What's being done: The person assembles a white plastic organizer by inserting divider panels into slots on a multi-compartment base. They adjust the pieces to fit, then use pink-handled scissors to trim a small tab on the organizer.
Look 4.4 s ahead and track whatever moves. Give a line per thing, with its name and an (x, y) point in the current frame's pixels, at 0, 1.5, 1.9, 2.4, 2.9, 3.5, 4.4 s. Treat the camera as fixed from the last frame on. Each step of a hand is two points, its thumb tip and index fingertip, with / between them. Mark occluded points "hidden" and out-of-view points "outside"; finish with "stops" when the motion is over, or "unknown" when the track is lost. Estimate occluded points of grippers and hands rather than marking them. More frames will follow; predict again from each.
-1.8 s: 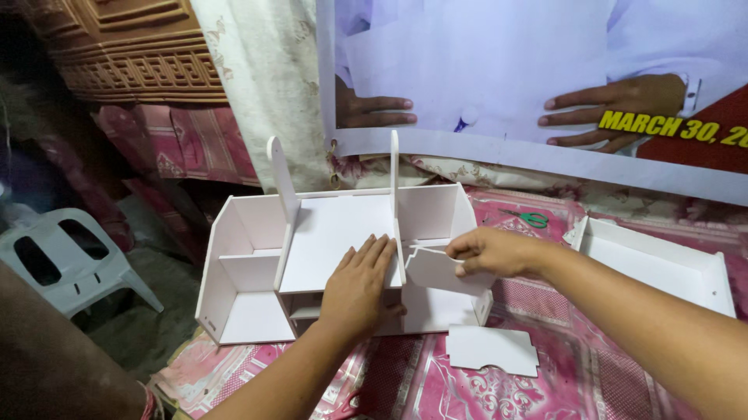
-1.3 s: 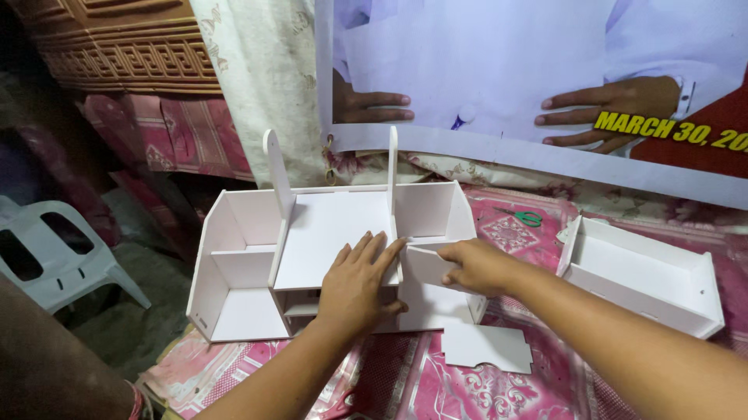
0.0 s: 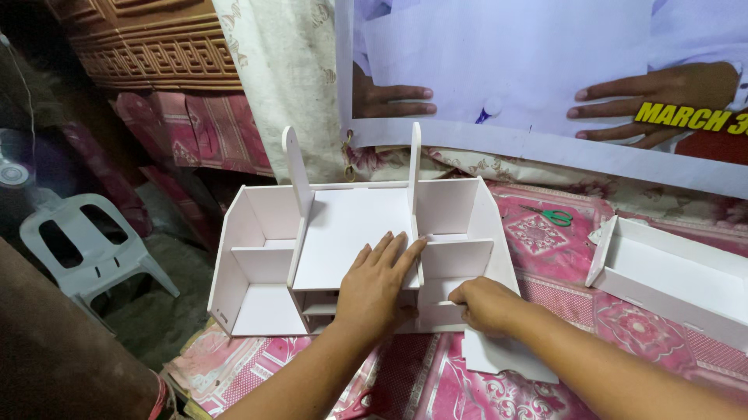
white notched divider panel: (443, 314) (478, 314) (475, 313) (464, 314) (454, 314) (461, 317) (459, 323)
left hand: (412, 319)/(421, 238) (449, 309)/(444, 317) (443, 308)/(440, 318) (424, 330)/(411, 326) (422, 326)/(409, 320) (424, 302)/(418, 320) (419, 306)/(416, 330)
right hand: (470, 314)/(462, 313) (514, 312)/(503, 307) (511, 320)/(505, 307) (510, 323)/(503, 309) (498, 318)/(493, 317) (508, 331)/(501, 320) (519, 315)/(505, 318)

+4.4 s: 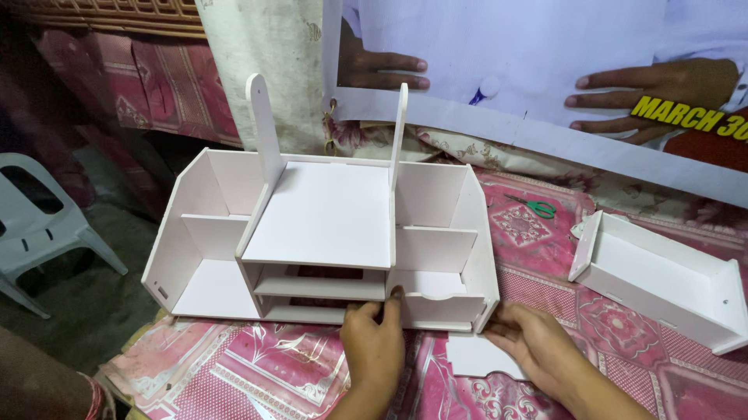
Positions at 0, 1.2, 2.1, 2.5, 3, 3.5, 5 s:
white multi-compartment organizer: (321, 236) (322, 235) (326, 236) (331, 238) (335, 236) (333, 241) (355, 246)
white notched divider panel: (441, 310) (445, 298) (447, 299) (446, 308) (449, 307) (448, 312) (460, 322)
left hand: (399, 290)/(393, 317) (395, 284)/(395, 305) (399, 280)/(397, 301) (404, 293)/(401, 315) (408, 292)/(400, 313) (405, 295)/(399, 319) (405, 344)/(410, 323)
right hand: (501, 304)/(486, 306) (489, 281)/(472, 272) (507, 294)/(489, 280) (491, 310)/(478, 297) (487, 314)/(476, 310) (503, 303)/(484, 294) (505, 331)/(505, 312)

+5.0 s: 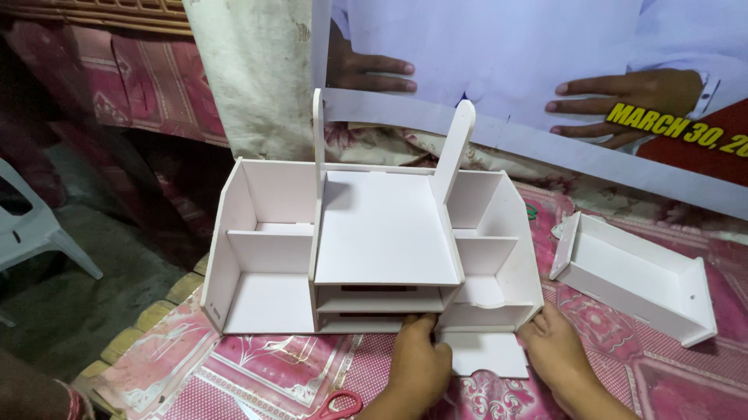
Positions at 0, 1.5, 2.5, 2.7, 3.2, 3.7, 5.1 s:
white notched divider panel: (486, 316) (486, 299) stops
white notched divider panel: (485, 354) (431, 330) (240, 297) (259, 287) (252, 254) (272, 291) (272, 307)
left hand: (439, 340)/(439, 319) (381, 332)/(385, 330) (202, 329)/(211, 313) (223, 328)/(226, 310) (252, 346)/(247, 322) (237, 331)/(238, 310) (234, 331)/(242, 320)
right hand: (523, 321)/(520, 303) (477, 329)/(481, 312) (265, 303)/(268, 295) (283, 296)/(284, 283) (278, 270)/(277, 255) (310, 294)/(292, 278) (304, 317)/(297, 305)

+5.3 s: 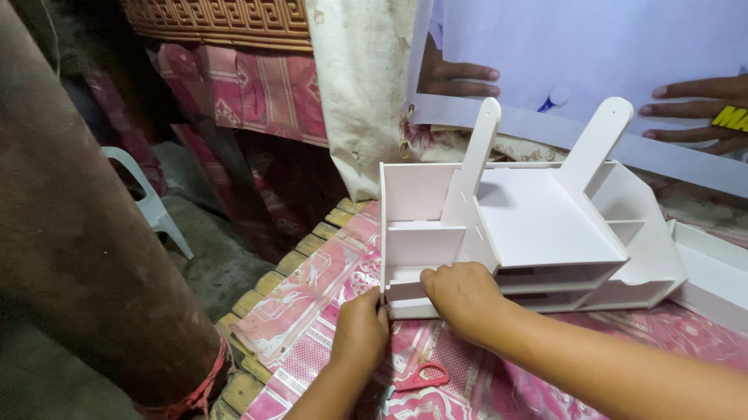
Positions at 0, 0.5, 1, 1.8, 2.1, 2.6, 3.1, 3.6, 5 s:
white notched divider panel: (411, 292) (415, 298) (405, 304) (409, 304) (418, 298) (463, 289) (435, 299) (450, 306) (450, 306)
left hand: (384, 306)/(386, 300) (386, 308)/(387, 310) (384, 309)/(383, 309) (388, 310)/(382, 308) (387, 306)/(381, 294) (454, 302)/(448, 269) (454, 298)/(460, 297) (403, 312)/(379, 270) (397, 298)/(387, 250)
right hand: (444, 296)/(440, 289) (450, 301)/(446, 297) (432, 306)/(431, 303) (440, 311)/(427, 294) (485, 316)/(489, 302) (502, 300)/(509, 280) (497, 300)/(503, 286) (497, 305)/(508, 277) (477, 266)/(479, 278)

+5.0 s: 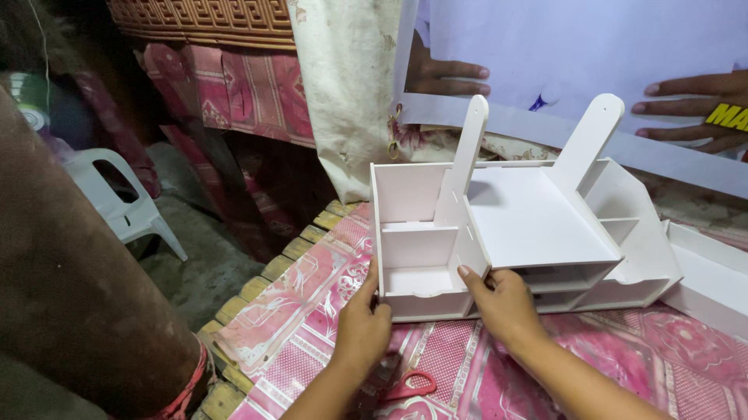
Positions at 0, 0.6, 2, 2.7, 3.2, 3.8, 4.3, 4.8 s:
white multi-compartment organizer: (522, 238) (507, 249) (571, 90) (588, 85) (517, 203) (493, 237) stops
left hand: (383, 309)/(373, 259) (367, 258)/(389, 271) outside outside (393, 241)/(405, 234) (390, 311)/(398, 313) (391, 309)/(395, 308) (307, 333)/(315, 322)
right hand: (465, 274)/(468, 286) (490, 265)/(484, 268) (621, 170)/(607, 156) (650, 163)/(624, 145) (535, 224)/(525, 221) (557, 317)/(557, 289) (549, 341)/(552, 318) (422, 369)/(423, 359)

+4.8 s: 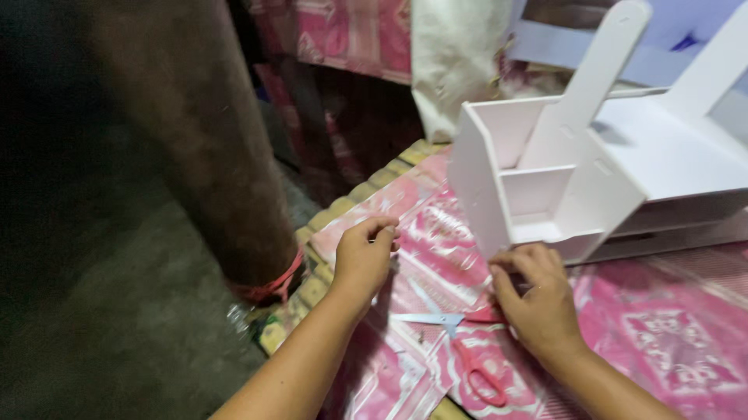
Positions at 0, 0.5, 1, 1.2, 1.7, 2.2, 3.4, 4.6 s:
white multi-compartment organizer: (614, 175) (614, 175) (614, 175) (614, 175) (614, 175) (605, 195) outside outside
small thin metal hex key: hidden hidden (385, 334) (382, 330) (456, 251) hidden hidden outside
left hand: (392, 229)/(398, 223) (383, 333)/(379, 316) (374, 361)/(372, 336) (374, 350)/(366, 333) (404, 249)/(415, 246) (453, 161)/(456, 164) outside outside
right hand: (498, 271)/(500, 264) (411, 332)/(403, 309) (396, 344)/(387, 330) (394, 340)/(388, 330) (471, 261)/(473, 256) (621, 223)/(619, 223) outside outside

